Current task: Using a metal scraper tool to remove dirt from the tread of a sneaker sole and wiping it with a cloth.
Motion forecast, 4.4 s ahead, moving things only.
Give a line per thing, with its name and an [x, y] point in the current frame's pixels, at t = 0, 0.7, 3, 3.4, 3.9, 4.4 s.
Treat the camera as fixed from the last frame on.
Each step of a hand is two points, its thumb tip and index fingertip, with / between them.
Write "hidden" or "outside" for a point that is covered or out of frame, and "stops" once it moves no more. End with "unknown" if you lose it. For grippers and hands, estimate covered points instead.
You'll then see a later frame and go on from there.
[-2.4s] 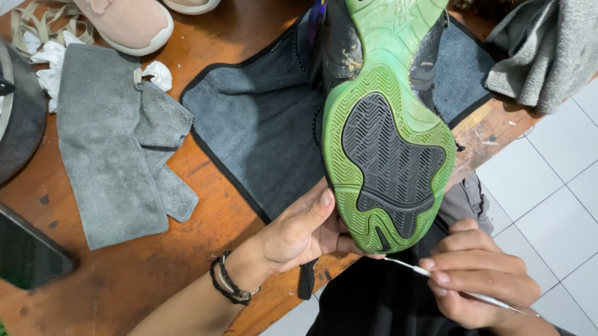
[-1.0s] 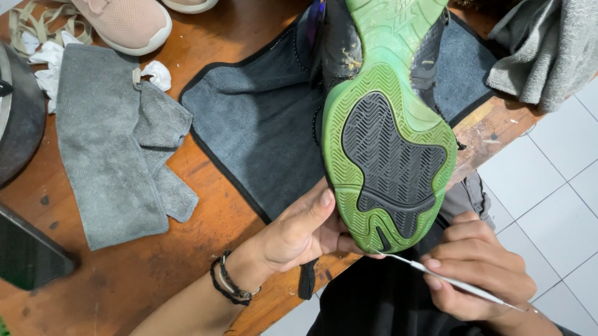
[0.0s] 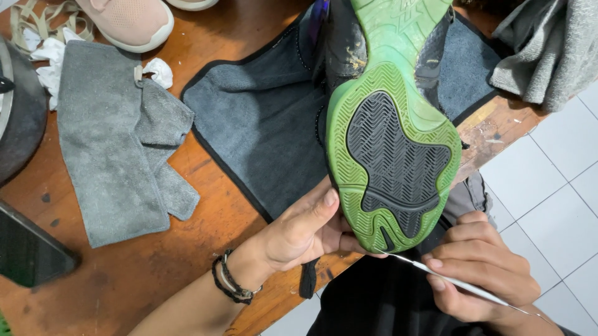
black sneaker with green sole: [391, 113] [390, 113] [391, 106] [388, 101] [391, 112] [392, 118]
metal scraper with hooked tip: hidden hidden hidden hidden [487, 277] [474, 279]
left hand: [337, 194]/[375, 175] [336, 194]/[373, 175] [335, 199]/[369, 180] [335, 200]/[369, 182] [340, 200]/[378, 192] [338, 198]/[375, 191]
right hand: [431, 272]/[428, 262] [433, 277]/[431, 264] outside [587, 215]/[585, 190] [468, 280]/[465, 272] [442, 272]/[448, 270]

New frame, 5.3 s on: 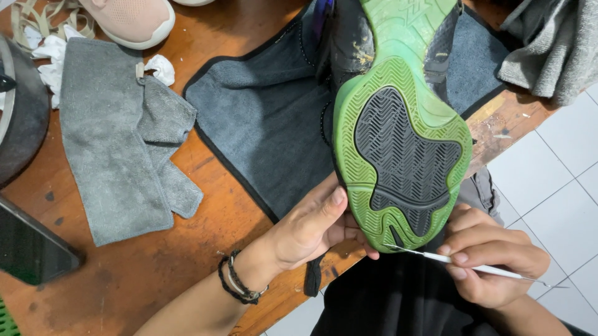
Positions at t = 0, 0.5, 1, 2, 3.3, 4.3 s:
metal scraper with hooked tip: [475, 266] [475, 265] [498, 302] [476, 312] [472, 288] [473, 291]
right hand: [451, 266]/[454, 259] [457, 269]/[457, 258] [452, 285]/[462, 281] [445, 295]/[449, 290] [440, 281]/[452, 276] [439, 282]/[449, 276]

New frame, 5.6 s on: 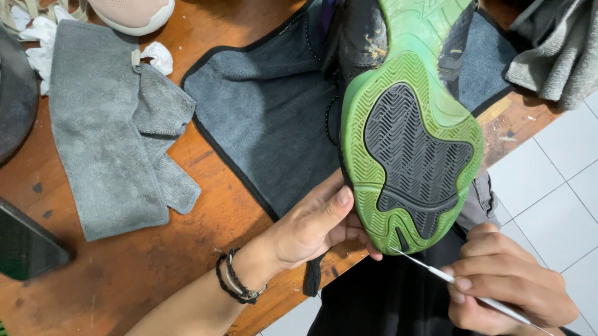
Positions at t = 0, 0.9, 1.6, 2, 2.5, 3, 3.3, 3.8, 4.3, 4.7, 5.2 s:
light gray terry cloth: [557, 54] [557, 54] [557, 54] [557, 54] [557, 54] [557, 54] [557, 54] [557, 54] [557, 54] [557, 54] [543, 179]
right hand: [442, 286]/[452, 281] [440, 294]/[454, 287] [441, 290]/[452, 285] [441, 292]/[451, 286] [442, 288]/[454, 282] [439, 293]/[449, 286] [441, 290]/[452, 285] [446, 291]/[456, 286] [447, 286]/[457, 280] outside unknown

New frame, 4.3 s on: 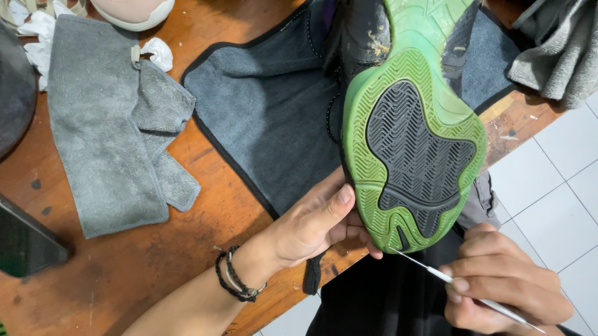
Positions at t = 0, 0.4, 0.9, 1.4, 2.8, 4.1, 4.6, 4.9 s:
black sneaker with green sole: [410, 106] [404, 104] [405, 102] [407, 104] [410, 99] [406, 91] [399, 92] [400, 99]
metal scraper with hooked tip: [477, 295] hidden hidden hidden [428, 271] [441, 264] [437, 274] [442, 269]
light gray terry cloth: [558, 52] [558, 52] [542, 180] [529, 294] [469, 244] [482, 237] [492, 243] [483, 235]
left hand: [352, 193]/[384, 180] [351, 193]/[384, 179] [350, 193]/[383, 182] [350, 192]/[383, 182] [357, 187]/[390, 166] [355, 180]/[386, 156] [349, 180]/[378, 160] [349, 180]/[374, 152]
right hand: [446, 285]/[457, 280] outside unknown

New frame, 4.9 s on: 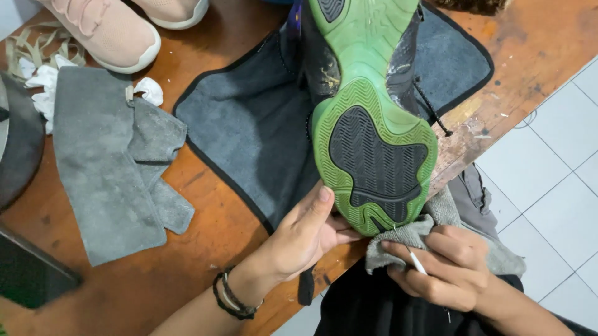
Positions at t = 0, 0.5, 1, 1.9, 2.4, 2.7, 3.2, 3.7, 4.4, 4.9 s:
metal scraper with hooked tip: [420, 268] [401, 260] [549, 164] [518, 249] [457, 251] [455, 245] stops
light gray terry cloth: [444, 233] [433, 230] [468, 196] [461, 155] stops
right hand: [393, 269]/[412, 267] [390, 259]/[401, 264] [516, 151]/[541, 168] [528, 249]/[497, 220] [422, 248]/[424, 245] [419, 248]/[425, 244] [414, 248]/[420, 246] [418, 249]/[425, 248] stops

